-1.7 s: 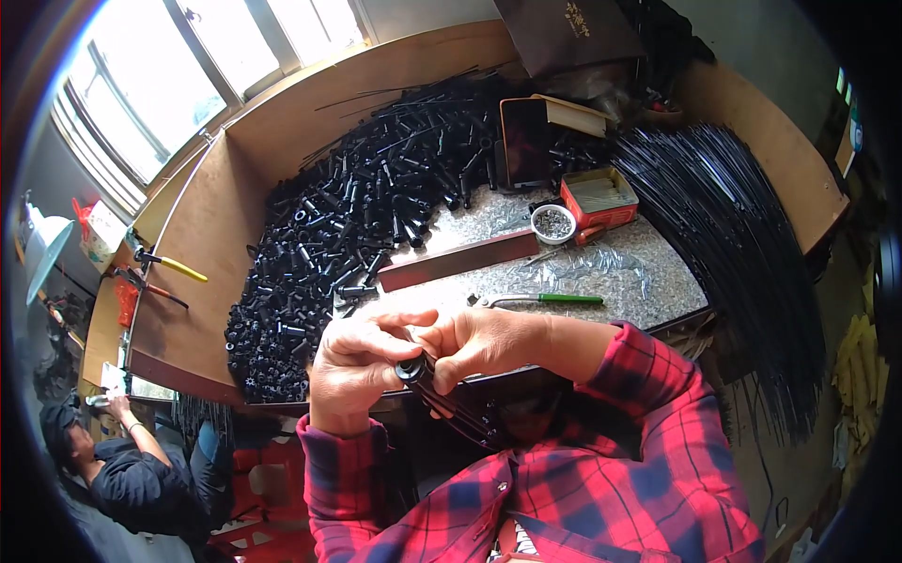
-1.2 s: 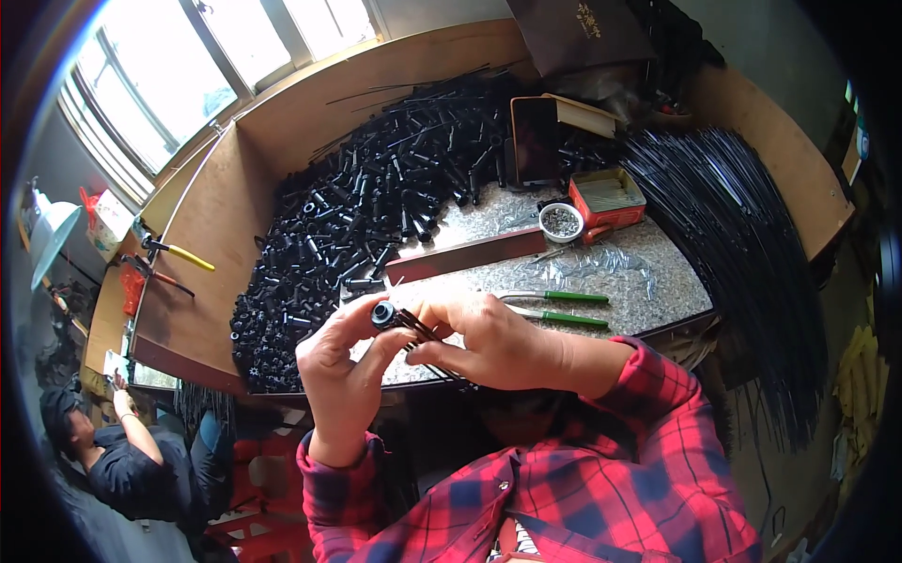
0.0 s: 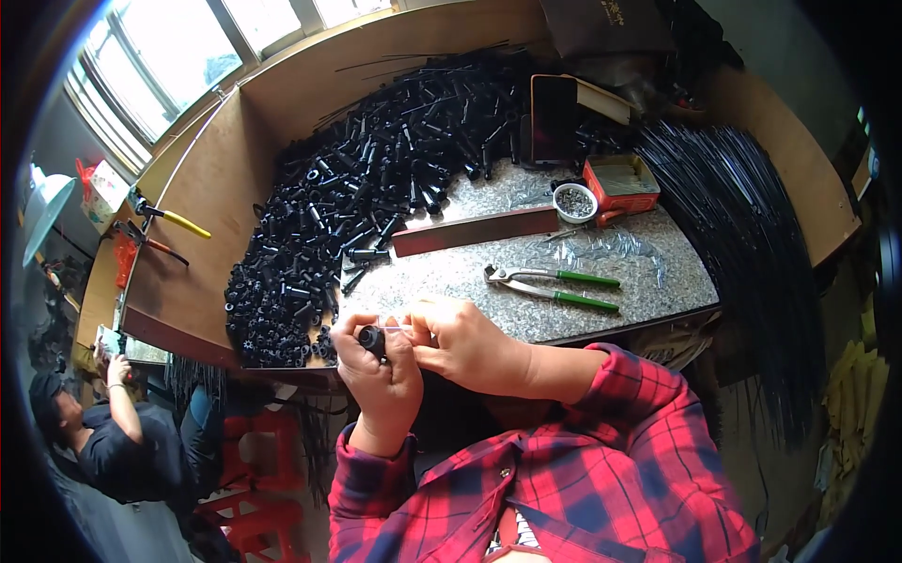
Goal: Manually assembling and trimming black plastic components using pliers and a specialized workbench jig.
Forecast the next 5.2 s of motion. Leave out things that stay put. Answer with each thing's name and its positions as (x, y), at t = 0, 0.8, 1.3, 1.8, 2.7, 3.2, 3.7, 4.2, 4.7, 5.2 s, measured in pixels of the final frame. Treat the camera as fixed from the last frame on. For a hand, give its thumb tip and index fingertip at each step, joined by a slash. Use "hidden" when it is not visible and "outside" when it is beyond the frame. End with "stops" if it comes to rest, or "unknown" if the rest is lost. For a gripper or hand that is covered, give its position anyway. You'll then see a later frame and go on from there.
black umbrella rib bundle with plastic hub: (374, 339) (424, 350) hidden hidden hidden hidden hidden (418, 371) (418, 376) (442, 377)
green-handled pliers: (550, 286) (548, 286) (539, 287) (546, 287) (532, 285) (544, 287) (551, 285) (514, 286) (496, 288) (510, 310)
left hand: (388, 327)/(367, 310) (446, 343)/(448, 334) (452, 332)/(450, 335) (464, 328)/(461, 322) (470, 333)/(470, 339) (459, 343)/(462, 354) (458, 319)/(460, 317) (458, 366)/(416, 347) (470, 402)/(412, 335) (496, 397)/(441, 335)
right hand: (406, 352)/(423, 337) (552, 311)/(560, 306) (526, 299)/(543, 281) (520, 300)/(531, 262) (524, 304)/(534, 263) (527, 295)/(541, 265) (523, 289)/(542, 257) (536, 316)/(548, 320) (536, 327)/(541, 309) (544, 299)/(547, 291)

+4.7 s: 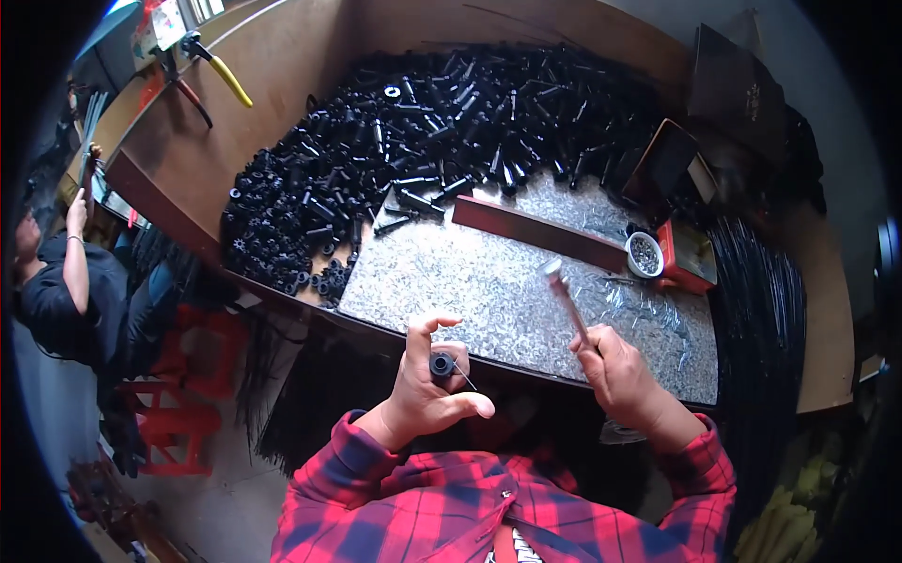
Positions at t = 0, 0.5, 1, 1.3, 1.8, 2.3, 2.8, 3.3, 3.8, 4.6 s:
black umbrella rib bundle with plastic hub: (443, 366) (467, 376) (473, 382) (469, 385) (476, 415) (470, 410) (473, 401) (465, 390) (453, 390) (453, 393)
green-handled pliers: (572, 310) (580, 343) (574, 366) (573, 388) (554, 457) (545, 450) (541, 419) (539, 402) (652, 248) (613, 234)
left hand: (492, 416)/(452, 316) (515, 419)/(483, 330) (532, 413)/(496, 352) (530, 407)/(497, 363) (504, 482)/(501, 412) (495, 477)/(501, 409) (506, 462)/(506, 388) (520, 427)/(505, 364) (497, 434)/(471, 346) (501, 434)/(467, 346)
right hand: (577, 360)/(591, 346) (600, 338)/(612, 334) (596, 361)/(604, 359) (583, 390)/(613, 393) (576, 503)/(557, 485) (567, 490)/(569, 484) (581, 439)/(561, 413) (553, 420)/(570, 405) (654, 262)/(661, 256) (621, 264)/(619, 267)

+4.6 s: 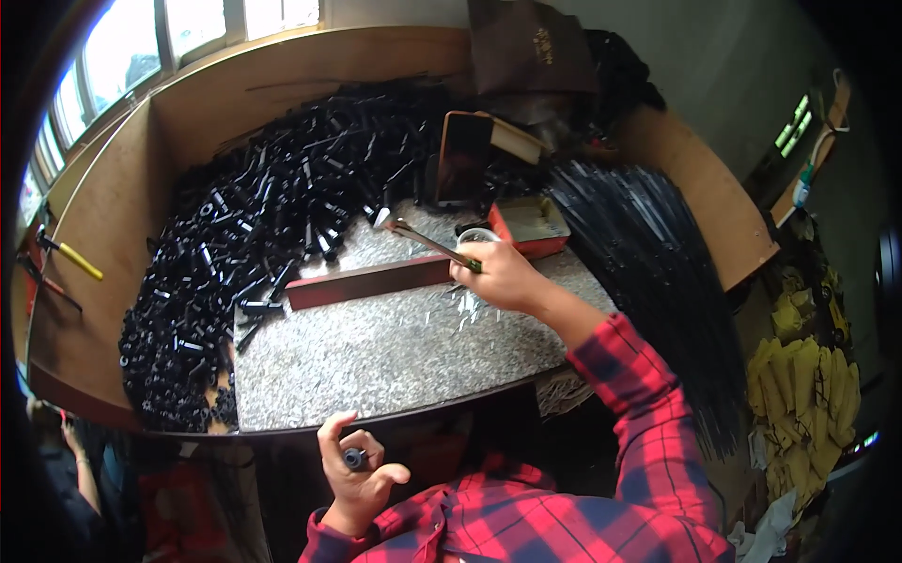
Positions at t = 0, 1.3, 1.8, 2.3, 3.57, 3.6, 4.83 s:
black umbrella rib bundle with plastic hub: (355, 459) (379, 463) (381, 462) (378, 464) (343, 455) (343, 455) (333, 461)
green-handled pliers: (437, 246) (446, 418) (434, 463) (445, 475) (424, 435) (424, 435) (421, 455)
left hand: (411, 476)/(349, 413) (446, 479)/(368, 412) (427, 458)/(371, 409) (431, 468)/(371, 413) (411, 467)/(347, 410) (411, 467)/(347, 409) (397, 455)/(334, 412)
right hand: (456, 270)/(458, 272) (400, 464)/(394, 446) (402, 466)/(392, 451) (398, 479)/(391, 458) (467, 422)/(422, 394) (469, 421)/(422, 395) (473, 459)/(416, 426)

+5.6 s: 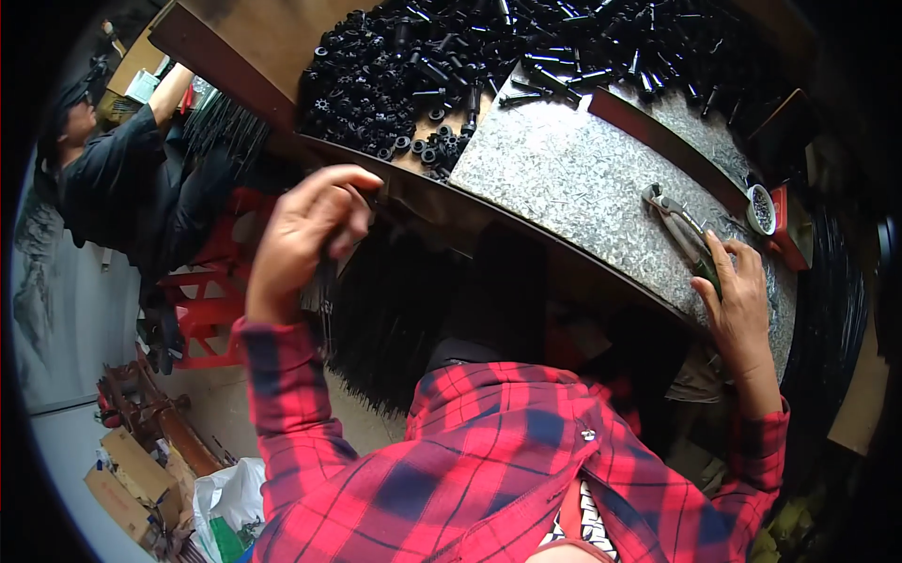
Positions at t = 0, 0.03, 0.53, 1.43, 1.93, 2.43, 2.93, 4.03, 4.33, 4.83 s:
green-handled pliers: (688, 239) (685, 237) (704, 262) stops
bunch of thin black umbrella ribs: hidden hidden hidden hidden (823, 363) hidden (864, 208) (791, 131) (754, 98) hidden
left hand: (345, 187)/(374, 180) (357, 198)/(380, 192) (386, 204)/(384, 193) (561, 360)/(563, 338) (623, 242)/(659, 212) (656, 241)/(675, 213) (744, 188)/(734, 143) (750, 207)/(719, 64) (740, 129)/(731, 91) (645, 68)/(649, 53)
right hand: (699, 282)/(714, 232) (698, 282)/(713, 232) (718, 305)/(731, 255) (805, 387)/(813, 391) (814, 374)/(817, 379) unknown

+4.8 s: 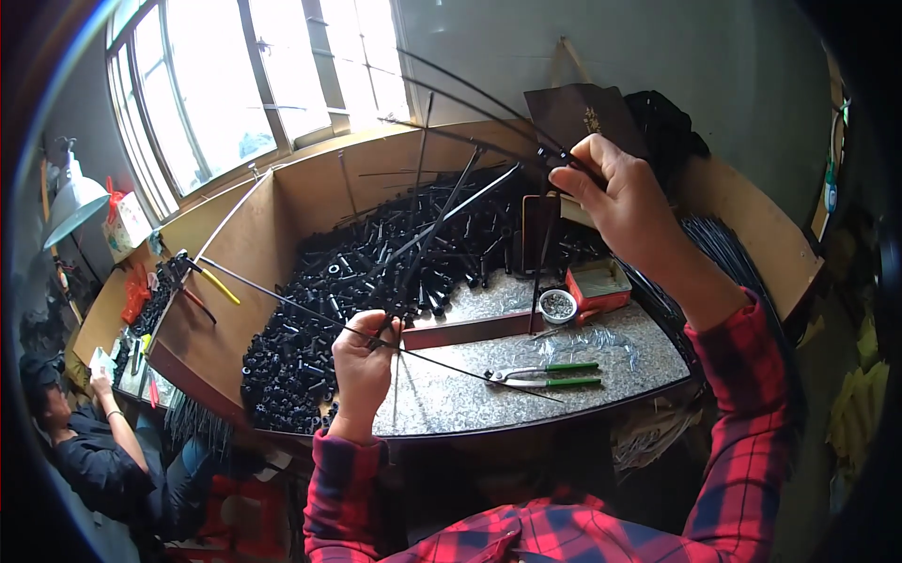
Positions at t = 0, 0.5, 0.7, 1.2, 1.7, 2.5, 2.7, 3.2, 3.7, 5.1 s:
green-handled pliers: (544, 377) (544, 377) (544, 377) (544, 377) (544, 377) (544, 377) (544, 377) (539, 377) (535, 377) (577, 333)
bunch of thin black umbrella ribs: (458, 232) (392, 340) (413, 314) (453, 358) (401, 356) (433, 367) (452, 365) (443, 349) (437, 355) (466, 378)
left hand: (394, 326)/(391, 317) (372, 323)/(372, 310) (446, 325)/(402, 267) (462, 354)/(462, 343) (421, 350)/(429, 340) (448, 366)/(462, 352) (468, 368)/(480, 334) (439, 388)/(465, 343) (425, 381)/(448, 353) (471, 401)/(489, 374)
right hand: (553, 173)/(578, 175) (542, 205)/(555, 204) (500, 273)/(505, 258) (504, 395)/(492, 356) (674, 308)/(682, 307) (677, 261)/(686, 265) (581, 302)/(592, 300) (480, 368)/(487, 366) (528, 391)/(520, 362) (510, 462)/(518, 463)

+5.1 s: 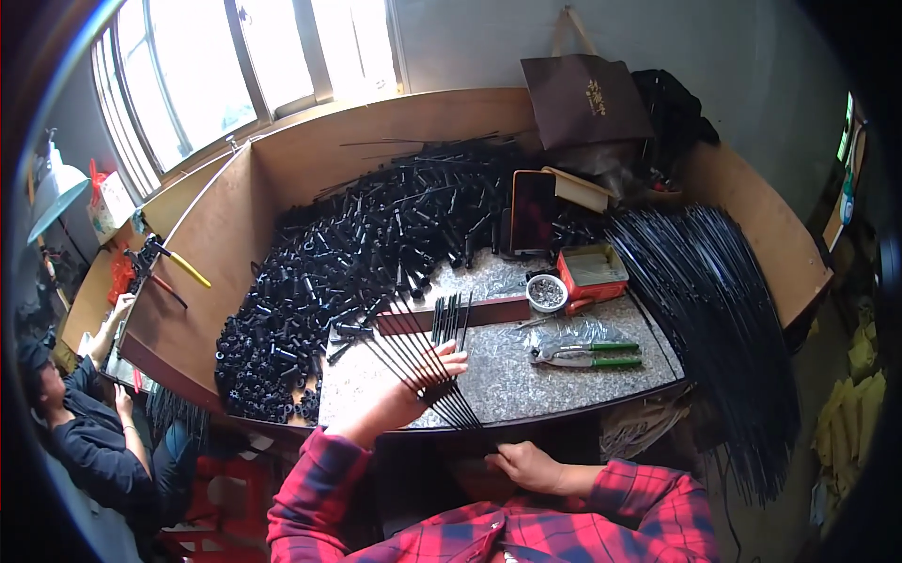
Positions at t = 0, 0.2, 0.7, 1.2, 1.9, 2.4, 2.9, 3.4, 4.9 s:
bunch of thin black umbrella ribs: (445, 369) (448, 378) (466, 371) (463, 373) (465, 376) (459, 375) hidden hidden hidden
left hand: (448, 397)/(467, 369) (456, 443)/(475, 384) (484, 441)/(488, 384) (492, 440)/(481, 377) (481, 428)/(482, 378) (486, 441)/(475, 378) unknown
right hand: (489, 458)/(499, 458) (487, 456)/(497, 455) (528, 457)/(517, 450) (596, 269)/(596, 259) (596, 250)/(592, 244) (493, 305)/(477, 297) stops

